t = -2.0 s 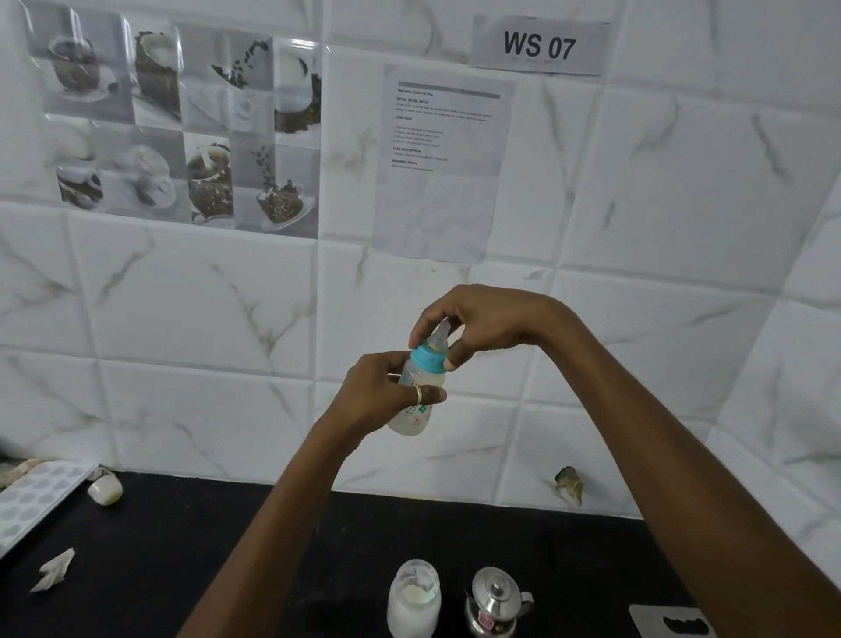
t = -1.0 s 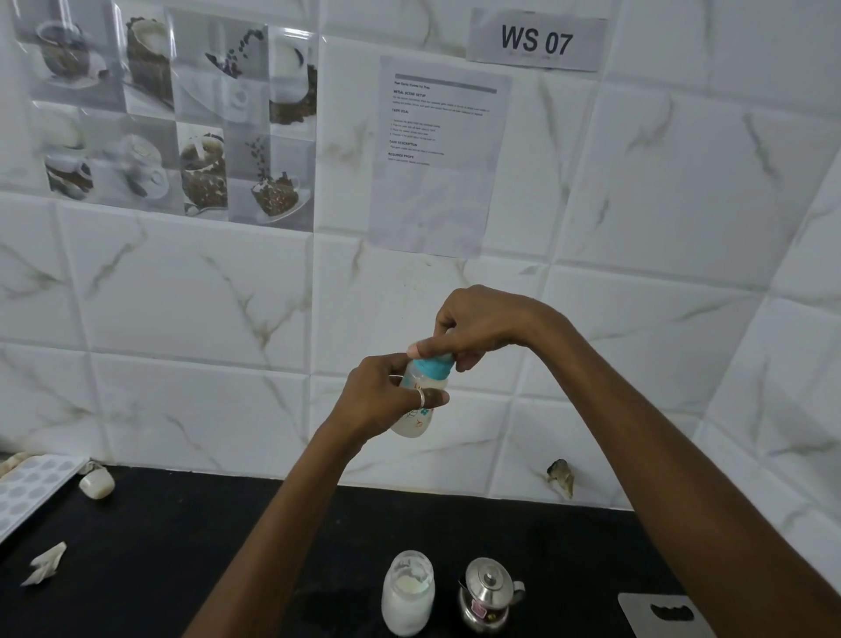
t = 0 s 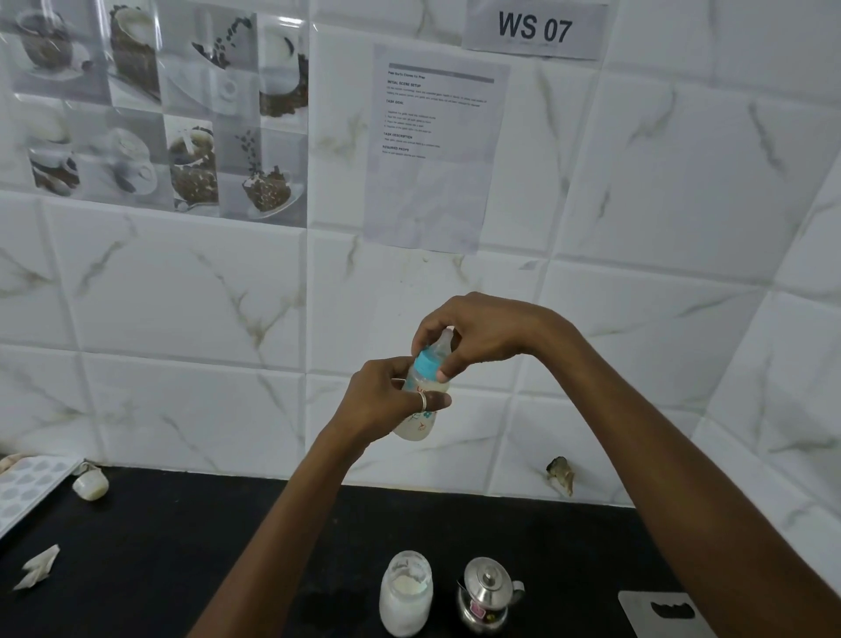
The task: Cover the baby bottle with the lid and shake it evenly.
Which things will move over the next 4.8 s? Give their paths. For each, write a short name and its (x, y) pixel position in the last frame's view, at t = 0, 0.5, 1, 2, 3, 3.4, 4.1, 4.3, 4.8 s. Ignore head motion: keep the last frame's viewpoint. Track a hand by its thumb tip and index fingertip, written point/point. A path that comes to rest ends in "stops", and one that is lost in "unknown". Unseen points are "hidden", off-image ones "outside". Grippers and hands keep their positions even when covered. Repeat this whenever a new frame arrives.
right hand: (439, 373)/(417, 353) (463, 364)/(425, 355) (438, 372)/(417, 354) (414, 352)/(425, 339) (424, 376)/(422, 358) (427, 378)/(400, 338) (417, 362)/(423, 351) (414, 356)/(425, 353) (413, 349)/(426, 342)

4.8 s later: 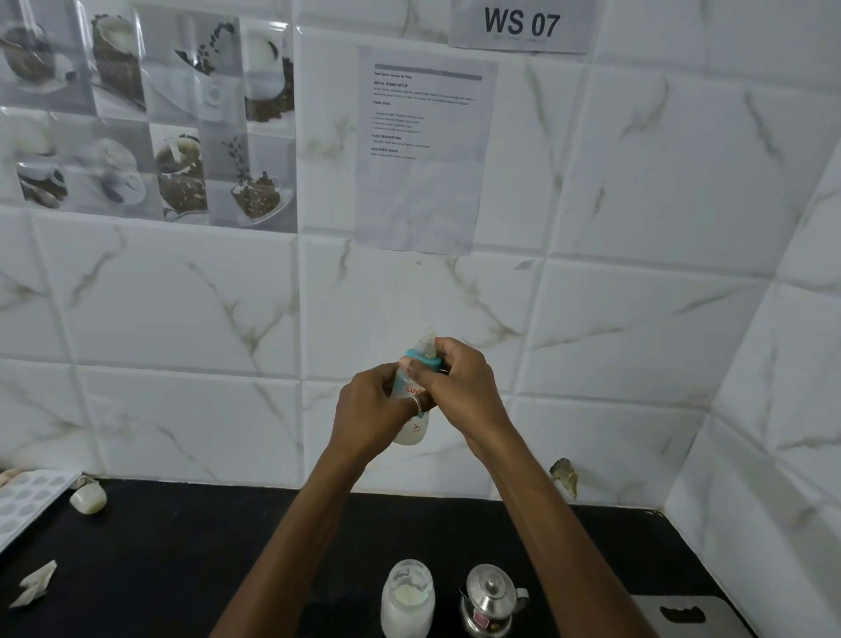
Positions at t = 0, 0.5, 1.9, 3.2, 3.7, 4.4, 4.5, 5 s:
baby bottle with blue cap: (414, 391) (428, 397) (478, 323) (481, 321) (446, 342) (431, 368) (448, 357) (472, 334)
left hand: (422, 396)/(411, 374) (435, 415)/(430, 372) (379, 370)/(376, 360) (372, 375)/(371, 365) (369, 381)/(370, 365) (373, 378)/(369, 364) (373, 378)/(369, 365) (366, 378)/(363, 365)
right hand: (404, 354)/(417, 347) (412, 384)/(422, 376) (497, 296)/(469, 306) (505, 295)/(470, 298) (457, 308)/(440, 315) (446, 331)/(432, 336) (466, 325)/(447, 326) (491, 306)/(464, 309)

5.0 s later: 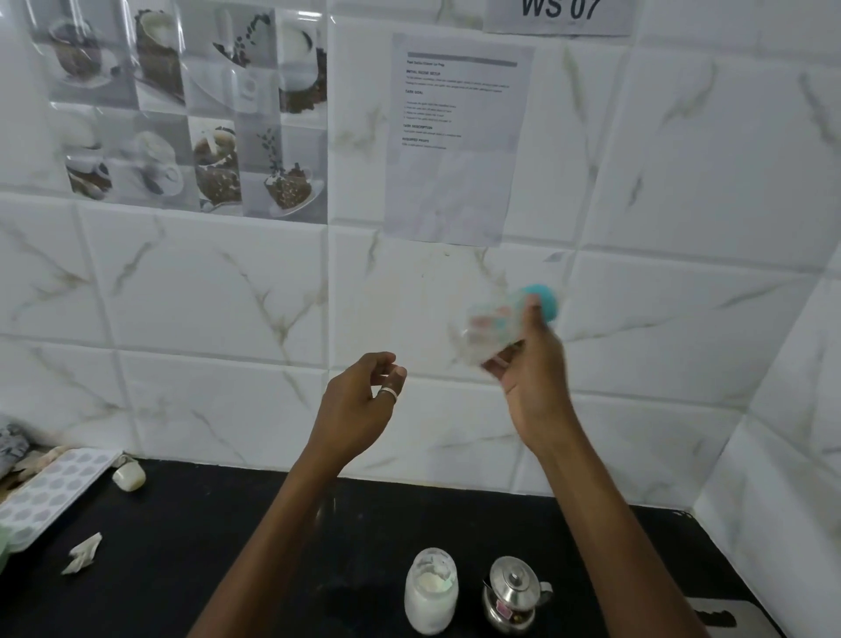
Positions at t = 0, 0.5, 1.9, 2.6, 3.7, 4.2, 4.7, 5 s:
baby bottle with blue cap: (505, 326) (521, 324) (509, 319) (468, 336) (496, 329) (538, 306) (537, 317) (538, 319)
left hand: (396, 368)/(392, 356) (395, 363)/(390, 350) (392, 355)/(382, 338) (390, 352)/(380, 335) (394, 330)/(385, 314) (402, 317)/(394, 303) (403, 321)/(396, 304) (408, 321)/(400, 304)
right hand: (526, 297)/(497, 301) (543, 298)/(513, 299) (535, 289)/(502, 295) (490, 298)/(468, 307) (519, 289)/(495, 301) (563, 271)/(529, 282) (564, 282)/(529, 291) (570, 282)/(532, 289)

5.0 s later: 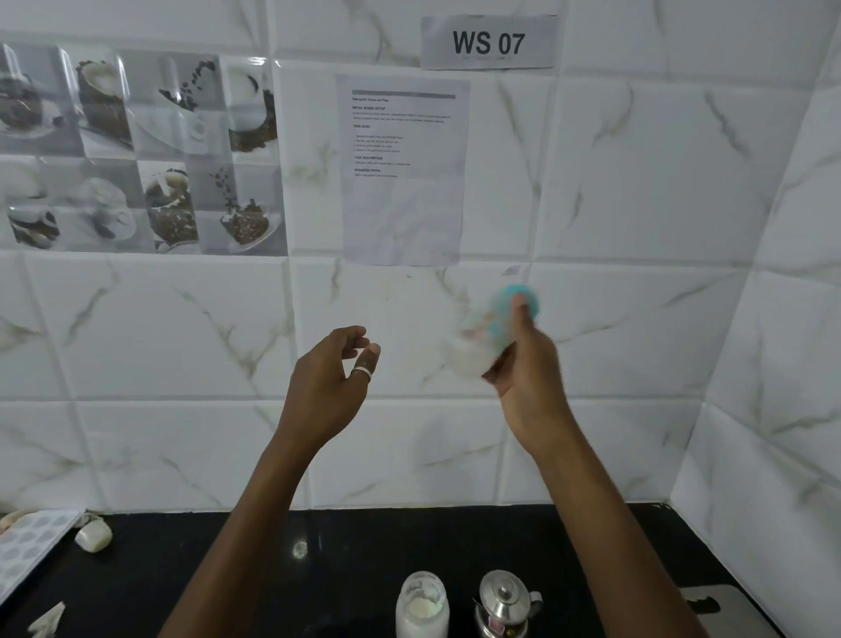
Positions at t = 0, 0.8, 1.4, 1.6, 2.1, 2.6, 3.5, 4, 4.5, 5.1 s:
baby bottle with blue cap: (493, 333) (516, 327) (506, 337) (466, 361) (506, 339) (450, 363) (518, 335) (485, 348) (483, 348) (455, 363)
right hand: (517, 297)/(486, 305) (534, 298)/(500, 304) (533, 304)/(500, 309) (494, 318)/(469, 325) (531, 309)/(496, 308) (476, 318)/(452, 327) (547, 301)/(512, 306) (512, 307)/(484, 315) (513, 313)/(484, 313) (485, 319)/(460, 321)

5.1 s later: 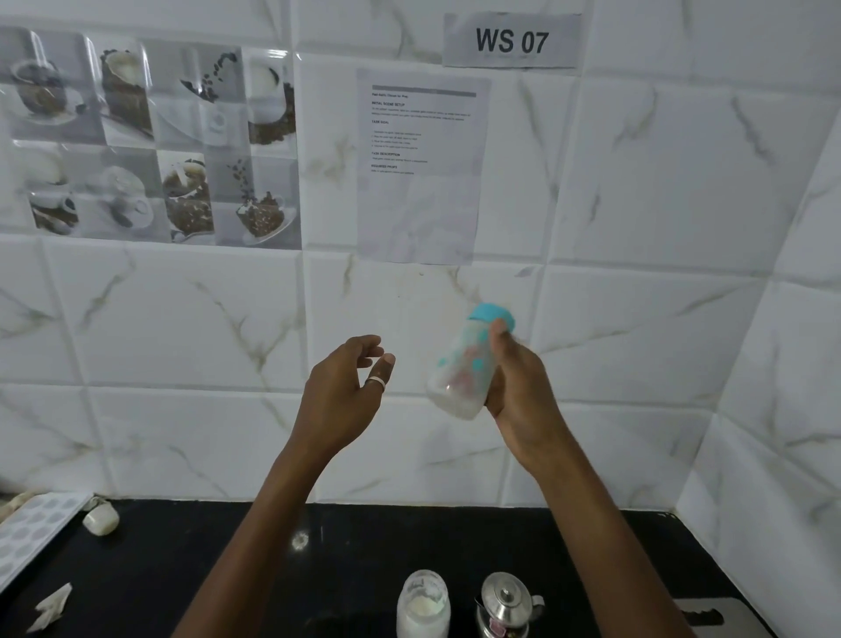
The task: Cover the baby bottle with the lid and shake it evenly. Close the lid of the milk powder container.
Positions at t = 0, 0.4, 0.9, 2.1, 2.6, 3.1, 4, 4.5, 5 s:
baby bottle with blue cap: (469, 363) (498, 344) (544, 327) (481, 362) (513, 363) (469, 401) (334, 609) (346, 617) (350, 625)
left hand: (386, 356)/(376, 338) (383, 357)/(374, 340) (379, 360)/(370, 342) (384, 360)/(374, 342) (382, 365)/(373, 347) (381, 384)/(375, 367) (333, 635)/(337, 571) (343, 637)/(344, 591) outside/(345, 598)
right hand: (501, 320)/(475, 321) (528, 310)/(497, 311) (575, 301)/(540, 295) (513, 323)/(483, 325) (544, 331)/(510, 331) (478, 370)/(475, 367) (316, 618)/(337, 577) (332, 633)/(347, 592) (331, 632)/(351, 595)

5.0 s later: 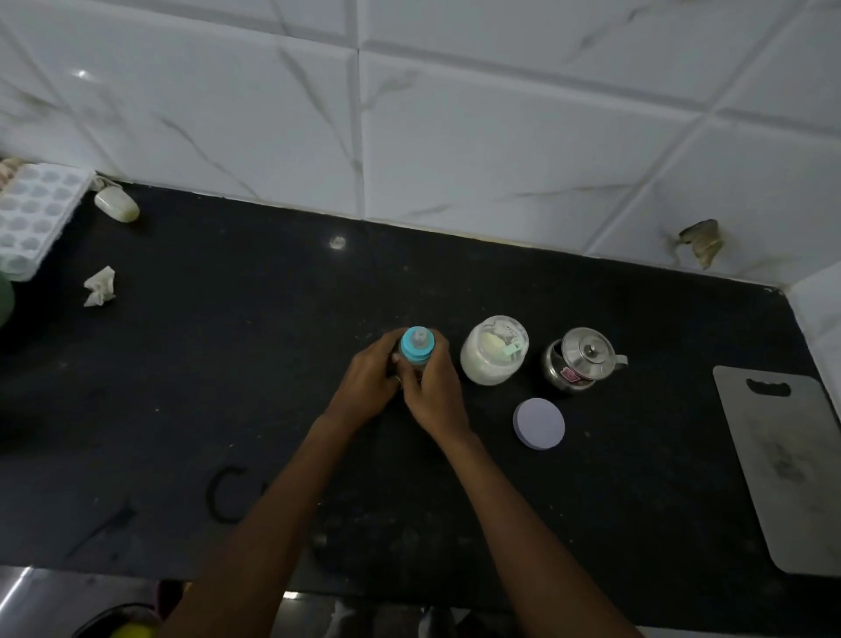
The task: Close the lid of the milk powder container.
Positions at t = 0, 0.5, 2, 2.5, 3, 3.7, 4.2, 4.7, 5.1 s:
round lavender jar lid: (539, 424) (539, 424) (535, 425) (546, 393) (508, 344) (495, 346) stops
left hand: (403, 371)/(410, 329) (408, 389)/(389, 328) (496, 461)/(462, 403) (497, 428)/(458, 373) (519, 385)/(508, 322) (514, 373)/(495, 330) (496, 371)/(479, 327) (496, 376)/(492, 327) (498, 374)/(475, 329)
right hand: (398, 358)/(418, 328) (402, 375)/(445, 334) (536, 461)/(517, 407) (548, 420)/(535, 365) (524, 362)/(487, 324) (514, 367)/(479, 326) (481, 355)/(484, 304) (493, 357)/(479, 318) (493, 368)/(473, 312)

